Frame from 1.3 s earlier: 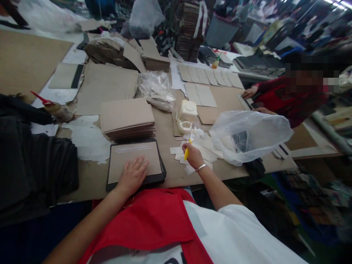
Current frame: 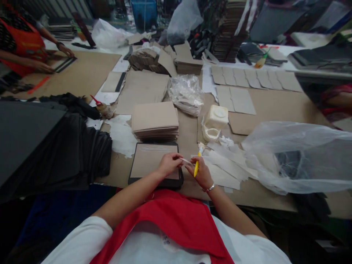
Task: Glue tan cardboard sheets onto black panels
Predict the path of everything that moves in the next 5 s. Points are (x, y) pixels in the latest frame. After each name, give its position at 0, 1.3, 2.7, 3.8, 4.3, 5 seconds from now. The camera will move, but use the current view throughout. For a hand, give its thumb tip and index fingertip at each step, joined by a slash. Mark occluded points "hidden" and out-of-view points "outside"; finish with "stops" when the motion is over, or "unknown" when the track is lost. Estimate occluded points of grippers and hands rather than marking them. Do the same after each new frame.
yellow glue brush: (197, 163) (179, 142) (131, 167) (185, 146) (144, 147) (183, 169)
black panel: (25, 139) (25, 139) outside (148, 167) (147, 170) (147, 170)
white strip: (186, 161) (153, 147) (139, 161) hidden hidden hidden
left hand: (182, 160)/(182, 158) (139, 145)/(135, 147) outside (148, 184)/(148, 171) (156, 184)/(159, 180) (158, 184)/(159, 177)
right hand: (188, 164)/(192, 159) (172, 147)/(175, 142) (121, 180)/(119, 175) (174, 150)/(177, 143) (140, 146)/(144, 148) (181, 164)/(182, 170)

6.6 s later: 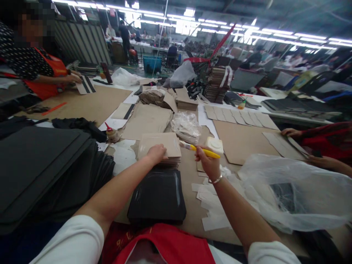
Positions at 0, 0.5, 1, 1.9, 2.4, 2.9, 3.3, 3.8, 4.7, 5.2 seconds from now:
yellow glue brush: (200, 150) (192, 135) (194, 171) (183, 177) (185, 177) (186, 178) (187, 177) (184, 177) (186, 169) (175, 173)
tan cardboard sheet: (159, 144) (159, 145) (158, 160) (157, 188) stops
left hand: (167, 159)/(164, 154) (166, 157)/(165, 156) (146, 176)/(142, 171) (133, 191)/(132, 196) (135, 191)/(132, 196) (138, 191)/(133, 197) (136, 191)/(132, 196) (133, 192)/(131, 196) (152, 197)/(154, 189) (154, 200)/(155, 191)
right hand: (197, 147)/(194, 145) (191, 130)/(187, 135) (185, 170)/(188, 169) (177, 182)/(179, 179) (176, 180)/(180, 178) (178, 182)/(182, 179) (177, 182)/(181, 178) (175, 182)/(178, 179) (187, 165)/(183, 164) (173, 171)/(174, 172)

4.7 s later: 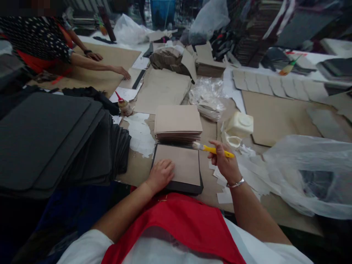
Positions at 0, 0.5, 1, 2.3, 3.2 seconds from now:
yellow glue brush: (213, 150) (198, 153) (232, 170) (215, 164) (205, 146)
white strip: hidden hidden (224, 172) (198, 173) (177, 151)
left hand: (172, 173)/(174, 167) (173, 176)/(174, 169) (185, 180)/(186, 172) (197, 174)/(191, 175) (162, 147)/(160, 152)
right hand: (217, 146)/(209, 145) (196, 151)/(196, 151) (224, 171)/(223, 167) (201, 176)/(204, 168) (193, 151)/(196, 149)

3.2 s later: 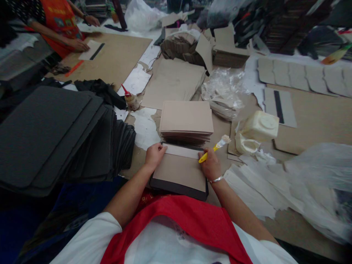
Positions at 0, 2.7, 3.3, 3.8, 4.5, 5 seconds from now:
yellow glue brush: (214, 149) (232, 180) (219, 170) (229, 169) (267, 151) (283, 159)
black panel: (44, 131) (188, 191) (181, 174) stops
left hand: (166, 147)/(164, 151) (157, 208)/(162, 203) (162, 169)/(161, 163) (167, 175)/(155, 158) (184, 187)/(187, 176) (184, 185)/(187, 174)
right hand: (200, 154)/(203, 151) (222, 174)/(225, 172) (206, 172)/(210, 168) (215, 170)/(219, 165) (262, 151)/(260, 151) (278, 159)/(275, 156)

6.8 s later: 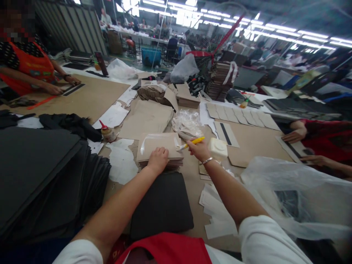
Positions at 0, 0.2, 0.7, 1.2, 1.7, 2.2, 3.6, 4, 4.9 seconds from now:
yellow glue brush: (190, 144) (201, 150) (203, 160) (204, 178) (197, 197) (194, 195) (187, 192) (187, 192) (158, 180)
tan cardboard sheet: (159, 146) (159, 147) (153, 130) (161, 166) (161, 200) (161, 198) (159, 199) (159, 198) (161, 199)
left hand: (168, 160)/(167, 154) (167, 160)/(167, 154) (147, 146)/(146, 144) (140, 185)/(139, 177) (136, 209)/(135, 212) (135, 207)/(134, 211) (134, 207)/(132, 211) (134, 206)/(132, 211) (153, 213)/(155, 202)
right hand: (187, 142)/(187, 144) (197, 146)/(197, 148) (196, 161)/(193, 157) (192, 178)/(198, 175) (188, 200)/(191, 198) (185, 200)/(187, 198) (182, 200)/(183, 195) (183, 202)/(183, 197) (154, 178)/(154, 180)

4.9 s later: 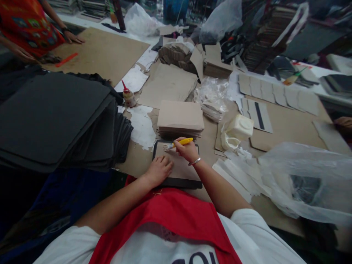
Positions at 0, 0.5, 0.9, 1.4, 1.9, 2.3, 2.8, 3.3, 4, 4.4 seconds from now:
yellow glue brush: (179, 144) (211, 152) (239, 195) (230, 205) (242, 172) (216, 160) (217, 153) (205, 146) (203, 145) (192, 154)
white strip: hidden hidden (229, 200) (236, 201) (213, 174) (184, 169) (183, 153) (178, 147) (177, 147) (175, 147)
white strip: hidden hidden hidden hidden (209, 180) (141, 160) (133, 159) stops
left hand: (171, 170)/(173, 163) (171, 171)/(173, 165) (171, 172)/(172, 165) (179, 174)/(179, 160) (216, 175)/(210, 178) (148, 151)/(145, 149) (174, 157)/(171, 160) (163, 145)/(160, 150) (162, 145)/(158, 150) (183, 165)/(181, 151)
right hand: (175, 141)/(175, 144) (207, 147)/(203, 148) (229, 192)/(228, 186) (221, 202)/(222, 199) (225, 169)/(230, 166) (202, 163)/(206, 160) (202, 153)/(208, 152) (195, 149)/(197, 147) (194, 148)/(196, 145) (188, 160)/(185, 155)

